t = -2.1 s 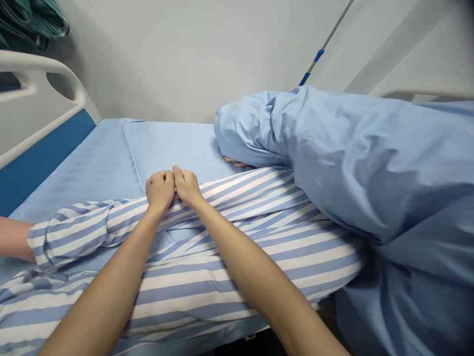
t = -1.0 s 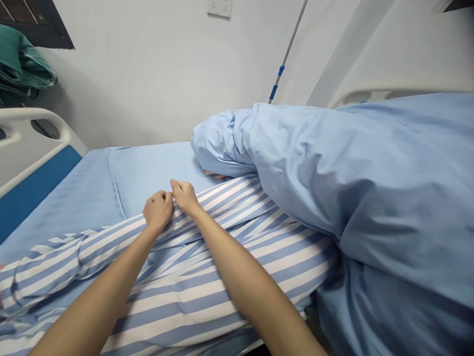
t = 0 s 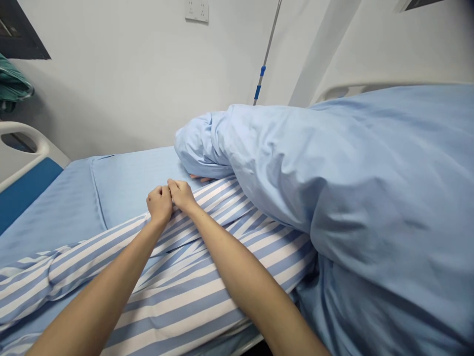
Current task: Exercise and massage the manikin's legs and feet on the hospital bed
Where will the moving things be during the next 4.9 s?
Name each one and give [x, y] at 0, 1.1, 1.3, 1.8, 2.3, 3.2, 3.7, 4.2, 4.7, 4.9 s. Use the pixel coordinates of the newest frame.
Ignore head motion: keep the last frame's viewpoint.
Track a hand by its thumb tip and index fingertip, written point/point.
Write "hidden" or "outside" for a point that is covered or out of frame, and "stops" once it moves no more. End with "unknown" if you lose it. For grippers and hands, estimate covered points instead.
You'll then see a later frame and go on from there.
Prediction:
left hand: [166, 187]/[167, 197] [181, 183]/[184, 193] [128, 201]/[128, 212] [35, 250]/[44, 260] [16, 252]/[32, 254] [44, 230]/[50, 245] [86, 216]/[89, 228] [114, 205]/[118, 216] [133, 203]/[135, 215] [142, 193]/[144, 204]
right hand: [170, 179]/[171, 192] [191, 172]/[187, 180] [190, 174]/[186, 179] [187, 178]/[188, 184] outside/[6, 268] [45, 224]/[50, 242] [92, 209]/[94, 226] [118, 199]/[121, 214] [137, 194]/[143, 208] [151, 189]/[155, 203]

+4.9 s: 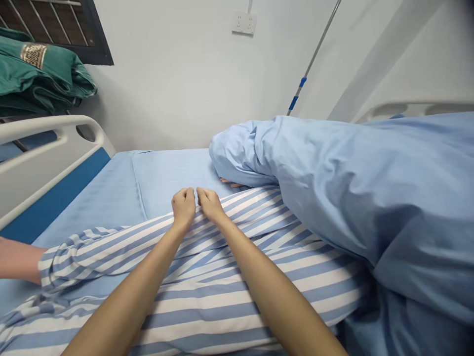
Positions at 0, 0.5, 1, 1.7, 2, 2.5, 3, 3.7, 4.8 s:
left hand: [191, 189]/[192, 199] [210, 190]/[213, 199] [137, 204]/[138, 212] [99, 219]/[101, 231] [100, 212]/[110, 218] [116, 204]/[119, 215] [145, 201]/[145, 212] [176, 196]/[177, 207] [202, 204]/[202, 214]
right hand: [199, 186]/[200, 200] [215, 183]/[213, 193] [216, 183]/[214, 194] [107, 210]/[111, 226] [106, 208]/[107, 221] [124, 202]/[128, 218] [153, 195]/[155, 210] [181, 188]/[183, 203] [228, 187]/[229, 193]

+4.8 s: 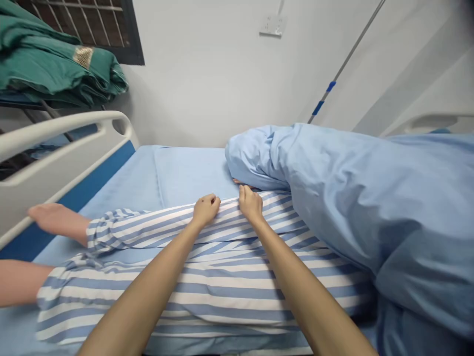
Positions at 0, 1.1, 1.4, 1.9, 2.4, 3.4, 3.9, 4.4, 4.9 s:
left hand: [216, 200]/[215, 209] [97, 266]/[111, 255] [94, 261]/[107, 256] [99, 255]/[111, 256] [111, 249]/[121, 258] [180, 254]/[182, 269] [209, 259]/[210, 274] [247, 260]/[245, 276] [268, 260]/[266, 277]
right hand: [241, 187]/[241, 193] [79, 256]/[83, 272] [95, 254]/[92, 269] [97, 250]/[92, 267] [113, 254]/[108, 275] [184, 255]/[176, 273] [218, 258]/[209, 275] [261, 260]/[250, 277] [295, 254]/[282, 264]

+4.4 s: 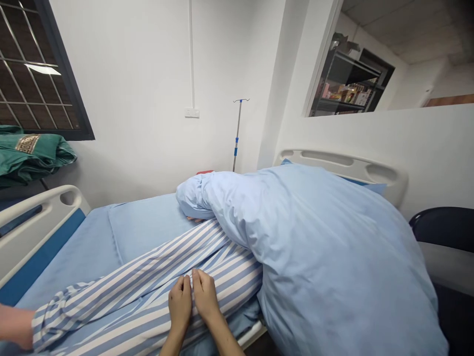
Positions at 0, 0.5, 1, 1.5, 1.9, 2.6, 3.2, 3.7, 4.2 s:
left hand: [188, 276]/[190, 290] [202, 271]/[204, 284] [97, 321]/[97, 334] [50, 354]/[68, 343] [54, 351]/[67, 347] [59, 339]/outside [63, 339]/outside [61, 341]/outside [61, 348]/outside
right hand: [193, 271]/[191, 288] [215, 259]/[213, 271] [213, 263]/[212, 272] [211, 265]/[212, 273] [210, 267]/[213, 274] [210, 267]/[212, 274] [209, 267]/[212, 274] [208, 267]/[211, 273] [203, 282]/[204, 283]

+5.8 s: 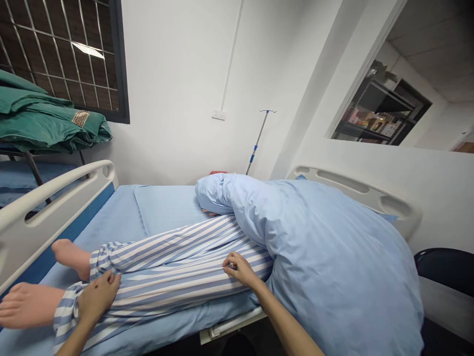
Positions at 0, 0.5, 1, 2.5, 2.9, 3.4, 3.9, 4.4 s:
left hand: [114, 281]/[114, 285] [115, 282]/[115, 284] [116, 279]/[115, 284] [110, 264]/[112, 272] [121, 260]/[124, 271] [157, 257]/[156, 270] [186, 252]/[184, 265] [206, 253]/[206, 263]
right hand: [226, 269]/[224, 268] [227, 272]/[223, 267] [225, 268]/[225, 268] [117, 261]/[116, 277] [130, 258]/[130, 273] [163, 252]/[163, 268] [192, 252]/[191, 265] [213, 250]/[213, 262]

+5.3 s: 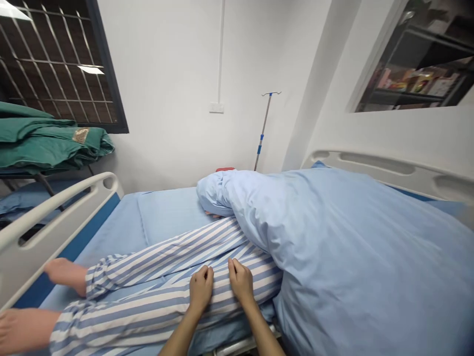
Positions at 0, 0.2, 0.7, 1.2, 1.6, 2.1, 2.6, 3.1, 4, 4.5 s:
left hand: [209, 269]/[209, 281] [170, 278]/[170, 291] [110, 295]/[111, 301] [109, 296]/[110, 303] [108, 295]/[111, 303] [111, 292]/[112, 303] [113, 287]/[114, 299] [132, 276]/[132, 290] [171, 268]/[172, 282] [195, 267]/[197, 278]
right hand: [230, 261]/[229, 272] [228, 261]/[228, 272] [225, 263]/[227, 272] [119, 283]/[121, 301] [104, 291]/[103, 309] [110, 287]/[108, 306] [111, 285]/[109, 305] [136, 277]/[133, 296] [177, 267]/[172, 282] [201, 261]/[198, 277]

